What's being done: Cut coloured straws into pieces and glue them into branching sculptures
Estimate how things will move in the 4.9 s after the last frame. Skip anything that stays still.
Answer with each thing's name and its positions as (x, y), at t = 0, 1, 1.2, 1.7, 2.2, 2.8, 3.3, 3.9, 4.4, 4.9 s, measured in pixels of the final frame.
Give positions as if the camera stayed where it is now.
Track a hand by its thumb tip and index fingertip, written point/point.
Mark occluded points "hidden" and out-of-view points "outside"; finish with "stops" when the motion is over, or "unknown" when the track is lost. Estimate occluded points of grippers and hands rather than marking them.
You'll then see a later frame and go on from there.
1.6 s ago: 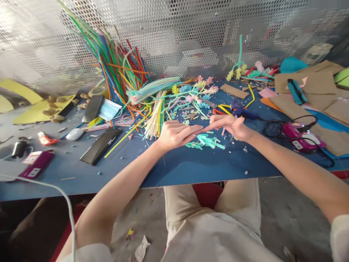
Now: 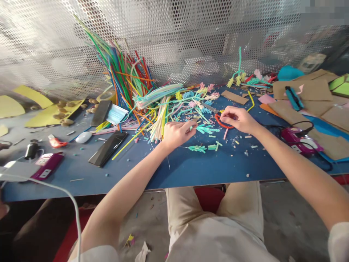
teal branching sprig: (203, 129) (203, 126) (204, 126) (206, 124) (204, 120) (206, 122) stops
dark blue glue gun: (246, 118) (246, 118) (246, 118) (246, 118) (246, 118) (246, 118) (242, 115) (259, 107) (262, 112) (262, 112)
right hand: (222, 120)/(220, 121) (213, 126)/(214, 127) (214, 125)/(216, 126) (218, 124)/(217, 123) (222, 119)/(217, 114) (219, 122)/(216, 123) (239, 122)/(237, 96) (258, 110)/(268, 89) (217, 124)/(211, 118) (215, 122)/(213, 123)

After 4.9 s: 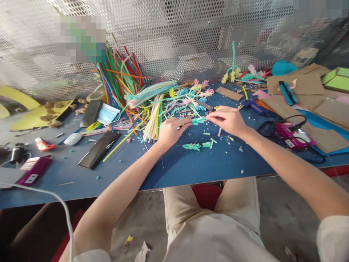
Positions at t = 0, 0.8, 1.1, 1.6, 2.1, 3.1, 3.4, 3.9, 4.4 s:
teal branching sprig: (198, 120) (196, 117) (197, 120) (194, 115) (188, 107) (187, 107) (188, 108) (191, 108) (191, 109)
red and yellow scissors: (215, 111) (215, 111) (215, 111) (216, 113) (223, 102) (214, 117) (214, 117) (222, 112) (231, 108)
left hand: (190, 125)/(191, 121) (188, 121)/(188, 120) (189, 122)/(190, 120) (186, 120)/(186, 119) (179, 114)/(179, 114) (180, 114)/(179, 113) (180, 114)/(179, 114) (180, 115)/(180, 114) (183, 116)/(182, 114)
right hand: (209, 119)/(206, 120) (218, 108)/(217, 111) (204, 121)/(206, 120) (220, 115)/(222, 110) (221, 111)/(227, 111) (206, 125)/(218, 117) (206, 124)/(217, 119) (213, 119)/(228, 114) (221, 119)/(235, 106)

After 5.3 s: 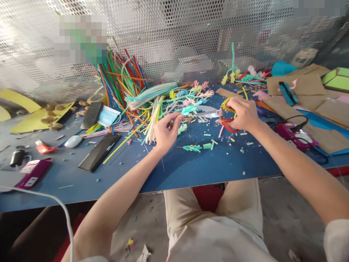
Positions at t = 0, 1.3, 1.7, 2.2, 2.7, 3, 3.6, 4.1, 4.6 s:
red and yellow scissors: (223, 114) (219, 115) (219, 116) (223, 112) (223, 114) (220, 116) (216, 118) (219, 116) (225, 102)
right hand: (217, 122)/(226, 111) (214, 121)/(225, 114) (214, 120)/(225, 117) (218, 115)/(229, 115) (215, 120)/(227, 112) (215, 121)/(225, 114) (211, 123)/(222, 118) (214, 121)/(226, 120) (218, 109)/(227, 109)

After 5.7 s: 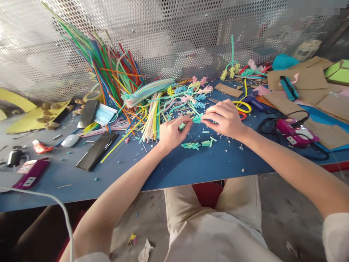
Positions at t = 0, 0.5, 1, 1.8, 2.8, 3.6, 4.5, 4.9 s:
left hand: (190, 123)/(191, 122) (191, 123)/(192, 122) (188, 121)/(189, 119) (188, 121)/(188, 119) (186, 120)/(187, 120) stops
right hand: (204, 121)/(204, 120) (204, 118)/(206, 121) (207, 118)/(207, 114) (206, 116)/(207, 120) (205, 119)/(206, 116) (210, 118)/(211, 124) (211, 120)/(215, 125) (212, 118)/(209, 123)

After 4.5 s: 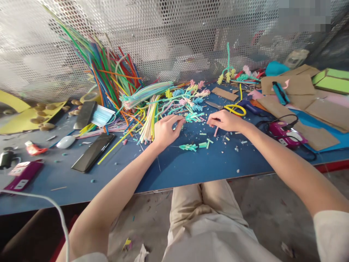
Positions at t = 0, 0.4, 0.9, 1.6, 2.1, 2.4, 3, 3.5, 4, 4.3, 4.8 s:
dark blue glue gun: (250, 106) (250, 106) (250, 106) (248, 105) (246, 104) (262, 74) (231, 89) (223, 107) (221, 113) stops
right hand: (207, 123)/(211, 127) (209, 121)/(206, 126) (209, 127)/(209, 127) (221, 110)/(225, 113) (247, 109)/(253, 104) (255, 90)/(269, 78) (241, 93)/(229, 97) (220, 116)/(218, 118) (215, 121)/(224, 124) stops

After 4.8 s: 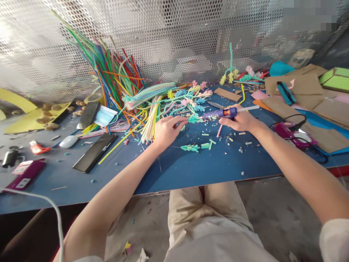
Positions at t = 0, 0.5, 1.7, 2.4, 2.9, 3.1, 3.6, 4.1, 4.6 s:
dark blue glue gun: (222, 114) (233, 97) hidden (240, 109) stops
right hand: (218, 122)/(228, 124) (226, 105)/(232, 104) (212, 119)/(210, 119) (211, 122)/(211, 126) stops

